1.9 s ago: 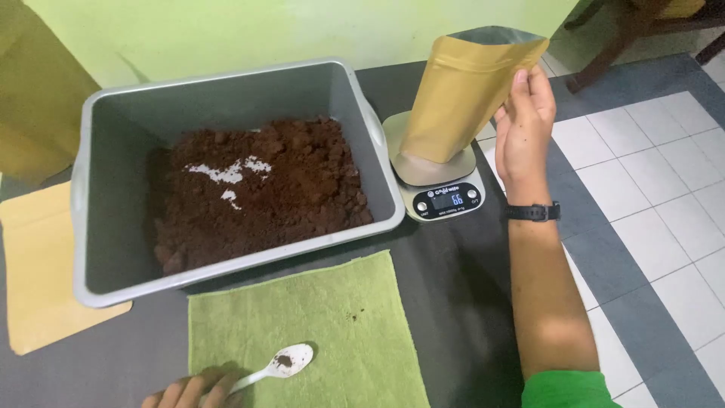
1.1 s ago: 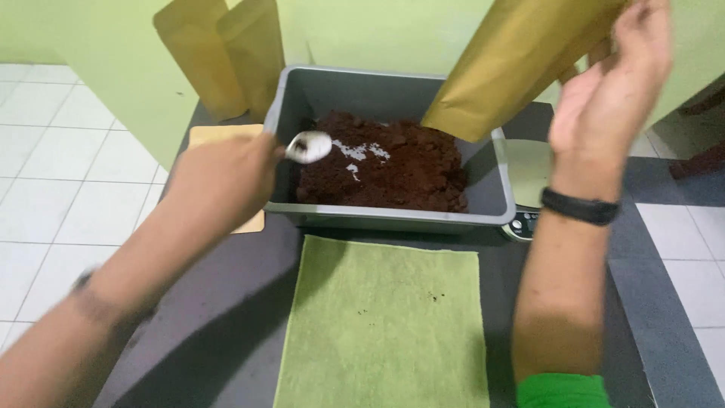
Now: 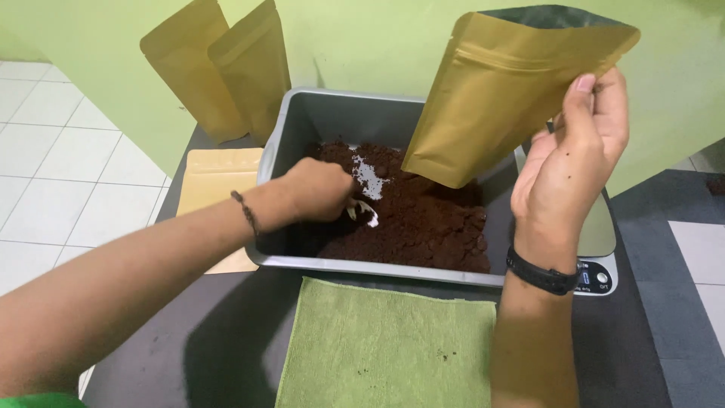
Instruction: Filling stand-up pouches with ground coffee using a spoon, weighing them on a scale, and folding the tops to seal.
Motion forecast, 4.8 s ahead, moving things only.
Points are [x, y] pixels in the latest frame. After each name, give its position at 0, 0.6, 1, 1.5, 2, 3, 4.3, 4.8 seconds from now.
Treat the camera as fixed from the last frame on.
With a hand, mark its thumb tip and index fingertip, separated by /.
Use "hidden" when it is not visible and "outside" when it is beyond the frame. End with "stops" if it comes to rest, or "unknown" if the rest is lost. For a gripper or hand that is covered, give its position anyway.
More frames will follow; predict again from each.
brown kraft stand-up pouch: [504, 93] [530, 96] [543, 96] [544, 105] [540, 103] [469, 126] [465, 120] [422, 156]
white plastic spoon: [355, 205] [369, 165] [383, 186] [378, 200] [378, 182] [317, 140] [309, 224] [327, 234]
left hand: [347, 202]/[330, 202] [370, 157]/[345, 165] [374, 178]/[368, 187] [366, 192]/[353, 198] [361, 178]/[357, 188] [285, 124]/[300, 144] [300, 215]/[282, 227] [381, 145]/[386, 142]
right hand: [580, 77]/[573, 99] [592, 94]/[610, 45] [603, 97]/[619, 62] [606, 85]/[615, 58] [617, 78]/[617, 52] [535, 87]/[526, 87] [530, 87]/[535, 106] [481, 118]/[461, 95]

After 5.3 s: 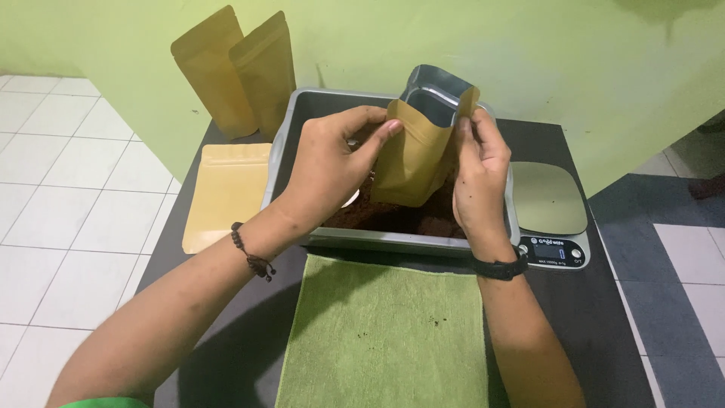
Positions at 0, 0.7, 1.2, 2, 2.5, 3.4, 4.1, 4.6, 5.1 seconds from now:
brown kraft stand-up pouch: [421, 138] [437, 146] [466, 104] [490, 88] [488, 90] [486, 95] [462, 119] [441, 125] [440, 128]
white plastic spoon: [346, 201] [346, 201] [346, 201] [339, 173] [356, 146] [374, 184] [340, 139] [395, 98] [446, 60]
left hand: [397, 126]/[398, 120] [419, 158]/[423, 139] [314, 194]/[297, 190] [312, 200]/[303, 203] [338, 152]/[333, 147] [373, 190]/[363, 190] [327, 132]/[316, 141] unknown
right hand: [464, 119]/[448, 103] [394, 162]/[457, 90] [407, 116]/[546, 61] [438, 91]/[566, 44] [433, 97]/[559, 52] [434, 99]/[555, 54] [410, 131]/[535, 66] [394, 142]/[501, 67] [394, 141]/[506, 71]

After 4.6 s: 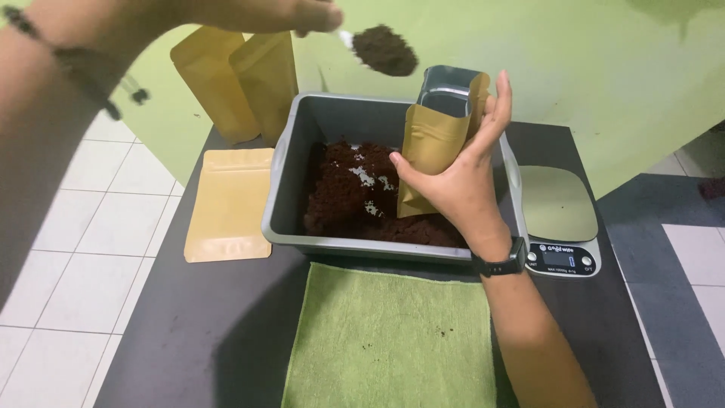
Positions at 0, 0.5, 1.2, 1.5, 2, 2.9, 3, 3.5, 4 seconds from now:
brown kraft stand-up pouch: [438, 138] [438, 141] [458, 131] [460, 130] [460, 127] [464, 128] stops
white plastic spoon: [377, 123] [433, 77] [350, 143] [328, 161] [353, 211] [360, 197] [344, 188] [348, 191] [342, 167]
right hand: [391, 154]/[501, 78] [390, 154]/[507, 82] [407, 143]/[529, 80] [409, 139]/[532, 85] [409, 137]/[529, 84] stops

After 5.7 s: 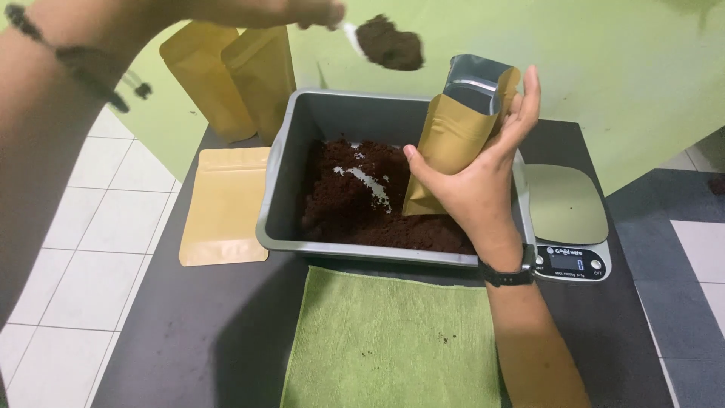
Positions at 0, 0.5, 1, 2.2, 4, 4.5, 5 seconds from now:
brown kraft stand-up pouch: [458, 133] [455, 135] [454, 139] [463, 126] [461, 140] [489, 109] [570, 134]
white plastic spoon: hidden [444, 52] [480, 85] [351, 195] [486, 80] [309, 109] [294, 232]
right hand: [406, 145]/[530, 76] [400, 146]/[530, 76] [401, 146]/[537, 77] [411, 136]/[535, 75] [407, 142]/[545, 76] [439, 100]/[590, 43] unknown

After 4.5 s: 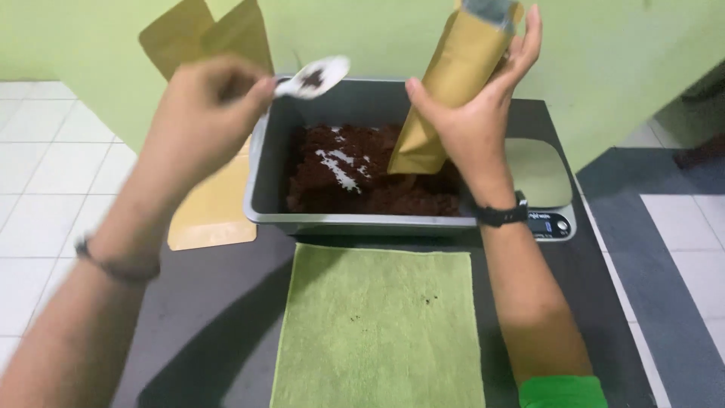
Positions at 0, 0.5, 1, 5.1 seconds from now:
brown kraft stand-up pouch: [455, 82] [535, 105] [596, 123] [580, 123]
white plastic spoon: [292, 85] [284, 206] [292, 205] [289, 196]
left hand: [275, 80]/[272, 99] [269, 215]/[267, 209] [278, 213]/[278, 209] [275, 206]/[273, 202]

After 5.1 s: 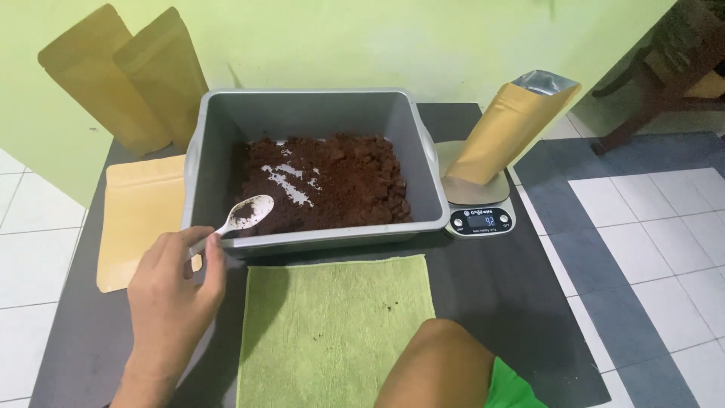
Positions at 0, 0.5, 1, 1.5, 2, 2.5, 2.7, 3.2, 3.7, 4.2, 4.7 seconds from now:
brown kraft stand-up pouch: [507, 130] [507, 130] [507, 130] [507, 130] [518, 130] [469, 64] [399, 68] [375, 96] stops
white plastic spoon: [227, 227] [228, 229] [215, 198] [290, 138] [291, 191] [289, 197] [313, 180] [303, 189] [271, 155] [270, 201] [270, 190]
left hand: [212, 240]/[209, 236] [217, 240]/[214, 236] [201, 203]/[197, 201] [264, 142]/[275, 127] [270, 182]/[276, 186] [285, 192]/[273, 194] [312, 179]/[295, 185] [293, 180]/[282, 183] [263, 151]/[254, 154] [263, 192]/[249, 190] [258, 178]/[252, 178]

